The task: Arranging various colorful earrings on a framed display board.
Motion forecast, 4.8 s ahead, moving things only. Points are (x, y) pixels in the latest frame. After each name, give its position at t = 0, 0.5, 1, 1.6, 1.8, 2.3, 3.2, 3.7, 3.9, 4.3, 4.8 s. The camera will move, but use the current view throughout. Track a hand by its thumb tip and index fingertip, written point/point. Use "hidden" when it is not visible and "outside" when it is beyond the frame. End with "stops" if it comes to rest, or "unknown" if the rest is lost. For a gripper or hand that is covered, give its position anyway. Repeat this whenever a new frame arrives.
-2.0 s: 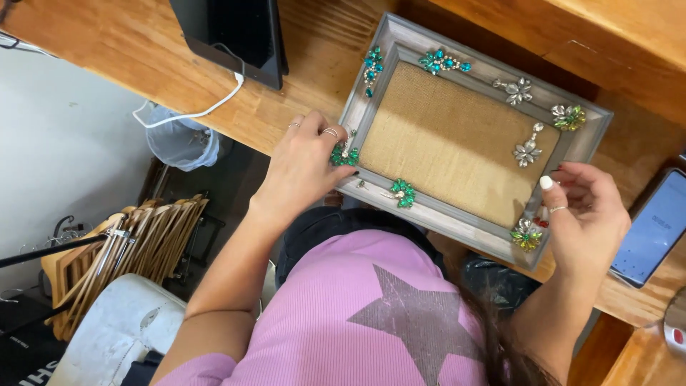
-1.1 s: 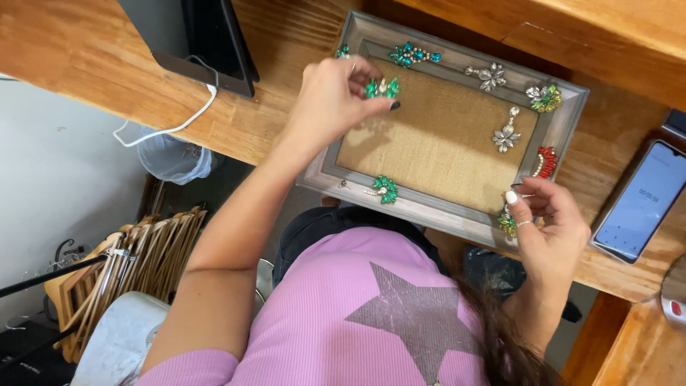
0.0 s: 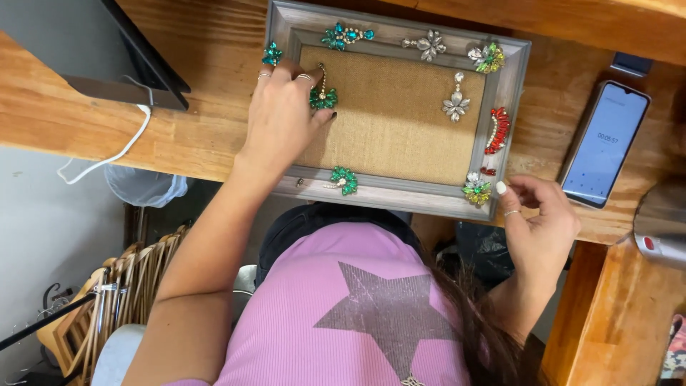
green fan drop earring: (342, 181) (342, 181) (343, 182) (347, 180) (341, 180) (324, 145) (305, 129) (311, 141) stops
yellow-green crystal earring: (476, 189) (477, 189) (457, 149) stops
left hand: (328, 115)/(319, 72) (330, 129)/(322, 91) (357, 196)/(349, 156) (347, 192)/(351, 166) (344, 186)/(344, 176) (318, 153)/(330, 124) (302, 138)/(301, 111) (303, 157)/(300, 130) (307, 159)/(301, 130) (312, 163)/(294, 132) (308, 190)/(295, 168)
right hand: (505, 188)/(512, 181) (484, 193)/(496, 183) (469, 150)/(477, 141) (474, 156)/(482, 146) (482, 163)/(489, 152) (485, 172)/(490, 163) (484, 177)/(490, 169) (506, 181)/(513, 174) (515, 179)/(522, 176) (495, 179)/(502, 161) (491, 173)/(493, 169)

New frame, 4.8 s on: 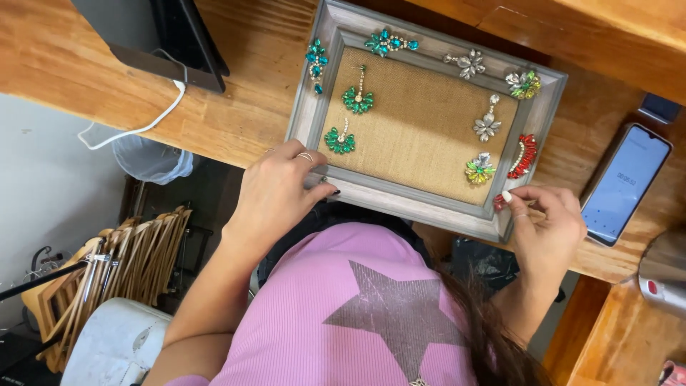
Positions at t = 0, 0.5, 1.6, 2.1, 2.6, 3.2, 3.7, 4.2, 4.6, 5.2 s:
curved red crystal ear cuff: (523, 157) (523, 157) (523, 157) (523, 157) (523, 157) (526, 151) (482, 140) (460, 120) stops
small red stud earring: (501, 202) (488, 199) (463, 186) (449, 183) stops
tiny dark green stud: (324, 179) (324, 178) hidden hidden hidden (369, 133) stops
teal crystal drop earring: (316, 63) (316, 63) (316, 63) (316, 63) (316, 63) (316, 63) (316, 63) (316, 63) (319, 64) (301, 58)
left hand: (332, 189)/(322, 165) (324, 185)/(323, 167) (323, 176)/(325, 179) (328, 182)/(330, 181) (363, 125)/(361, 127) (365, 155)/(355, 144) (327, 157)/(321, 156) (323, 148)/(316, 146) (304, 63)/(298, 51) (301, 48)/(290, 46)
right hand: (513, 197)/(515, 193) (491, 205)/(498, 198) (470, 186)/(476, 179) (460, 173)/(465, 162) (491, 183)/(496, 179) (529, 157)/(543, 152) (494, 141)/(497, 137) (474, 122)/(476, 120) (482, 148)/(485, 140) (481, 177)/(485, 174)

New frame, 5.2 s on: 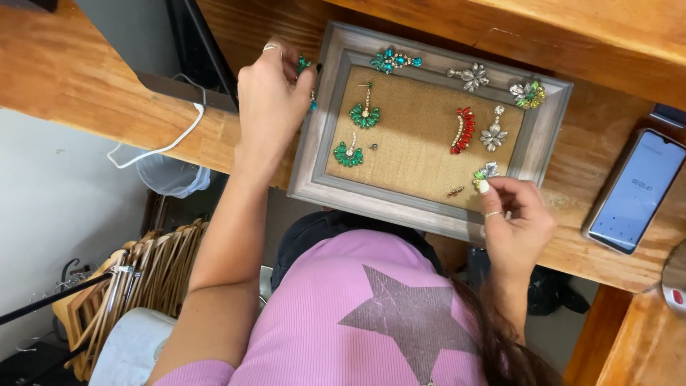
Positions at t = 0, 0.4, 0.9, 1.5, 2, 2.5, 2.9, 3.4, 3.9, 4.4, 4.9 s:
teal crystal drop earring: (308, 78) (383, 146) (390, 169) (387, 157) stops
teal crystal drop earring: (393, 61) (393, 61) (393, 61) (393, 61) (417, 72) (399, 103) (406, 114) (403, 110) (395, 113) stops
silver flower drop earring: (471, 76) (471, 76) (471, 76) (471, 76) (471, 76) (471, 76) (471, 76) (471, 76) (456, 71) (491, 95) (447, 116)
left hand: (307, 69)/(297, 68) (386, 145)/(376, 122) (377, 194)/(379, 163) (350, 92)/(354, 79) (389, 76)/(405, 64) (391, 89)/(409, 90) (397, 101)/(415, 99) (401, 107)/(409, 85) (324, 168)/(330, 165) (338, 177)/(345, 172) (359, 183)/(368, 182)
right hand: (485, 185)/(488, 183) (407, 172)/(408, 149) (409, 158)/(408, 154) (433, 140)/(434, 122) (456, 179)/(456, 177) (452, 196)/(449, 195) (451, 199)/(451, 198) (517, 114)/(509, 103) (459, 78)/(456, 63) (493, 89)/(492, 70) (461, 117)/(452, 99)

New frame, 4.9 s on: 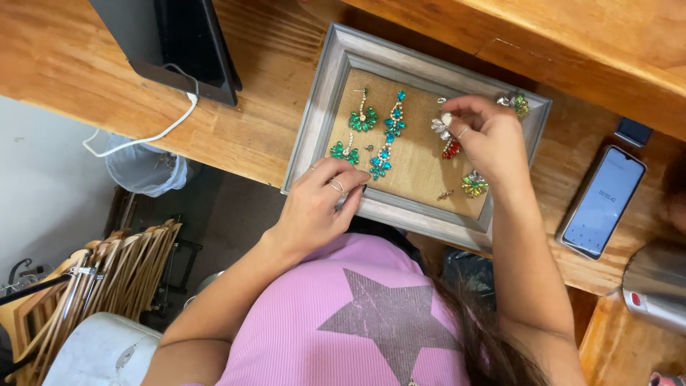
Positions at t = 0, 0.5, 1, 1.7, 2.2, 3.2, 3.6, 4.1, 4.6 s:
green fan drop earring: (362, 117) (362, 117) (362, 117) (362, 117) (362, 117) (362, 117) (362, 117) (361, 119) (340, 95)
yellow-green crystal earring: (514, 104) (514, 104) (511, 104) (422, 169) stops
silver flower drop earring: (442, 122) (424, 129) stops
left hand: (359, 181)/(369, 180) (361, 191)/(370, 187) (350, 190)/(359, 186) (357, 184)/(364, 183) (348, 171)/(360, 169) (322, 154)/(331, 146) (338, 117)/(347, 111) (358, 98)/(357, 89) (333, 76)/(341, 68)
right hand: (453, 124)/(446, 107) (433, 123)/(428, 112) (514, 106)/(523, 99) (435, 176)/(434, 164) (498, 179)/(504, 170) (451, 176)/(450, 175) (485, 179)/(484, 176) (487, 197)/(486, 195) (475, 197)/(473, 194)

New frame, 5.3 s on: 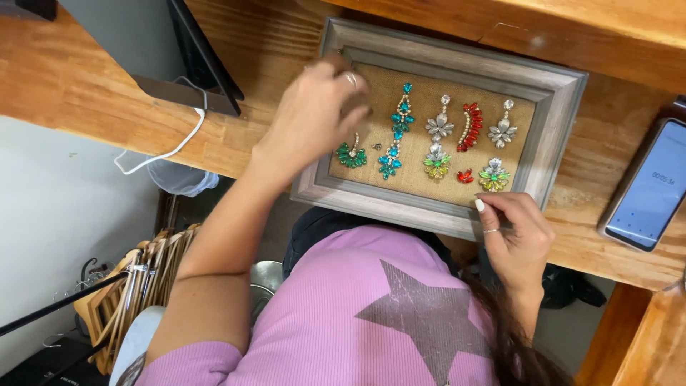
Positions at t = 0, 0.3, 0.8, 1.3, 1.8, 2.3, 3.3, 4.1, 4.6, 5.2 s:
green fan drop earring: (352, 153) (358, 155) (322, 148) stops
tiny dark green stud: (377, 146) (377, 146) (377, 146) (378, 147) (373, 148) hidden hidden (308, 186) stops
teal crystal drop earring: (403, 110) (403, 110) (403, 110) (403, 110) (403, 110) (403, 110) (410, 107) (373, 101) stops
left hand: (366, 111)/(362, 93) (357, 167)/(364, 142) (318, 157)/(318, 141) (371, 154)/(377, 142) (367, 150)/(369, 148) (300, 178)/(303, 190) (412, 111)/(403, 97) (365, 93)/(373, 81) (368, 97)/(383, 74) (374, 97)/(379, 69)
right hand: (484, 205)/(481, 199) (475, 196)/(472, 193) (470, 196)/(468, 194) (468, 202)/(468, 200) (471, 198)/(469, 197) stops

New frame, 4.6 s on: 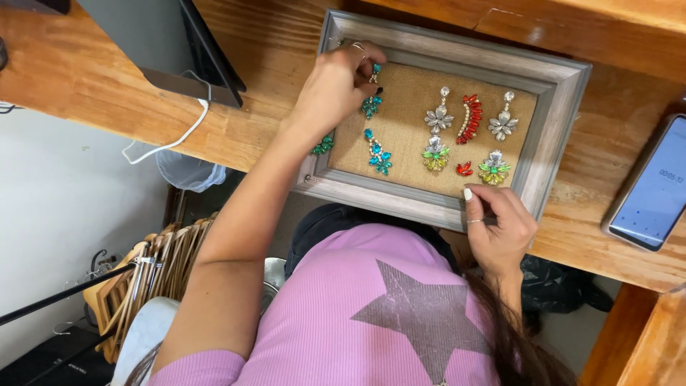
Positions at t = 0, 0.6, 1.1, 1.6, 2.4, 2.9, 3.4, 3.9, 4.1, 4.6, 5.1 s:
yellow-green crystal earring: (435, 153) (435, 153) (435, 153) (435, 153) (435, 153) (435, 153) (435, 153) (435, 153) (434, 152) (445, 155) (438, 169)
teal crystal drop earring: (378, 153) (378, 153) (378, 153) (371, 145) (355, 145) (357, 144) (349, 139) stops
silver flower drop earring: (438, 115) (438, 115) (438, 115) (438, 115) (438, 115) (438, 115) (441, 110) (428, 99) (428, 97) (422, 99) (422, 99)
left hand: (368, 89)/(383, 65) (374, 89)/(379, 60) (366, 117)/(359, 117) (368, 138)/(370, 125) (355, 128)/(361, 117) (348, 128)/(356, 102) (357, 171)/(364, 160) (378, 173)/(382, 167) (420, 165)/(416, 147) (443, 175)/(443, 139) (435, 188)/(435, 156)
right hand: (473, 192)/(470, 190) (473, 192)/(470, 189) (474, 187)/(471, 185) (472, 186)/(469, 186) (470, 187)/(468, 187) (495, 127)/(488, 124) (448, 93)/(447, 87) (442, 72)/(440, 68) (442, 70)/(436, 68) (460, 86)/(457, 71) (494, 157)/(496, 151)

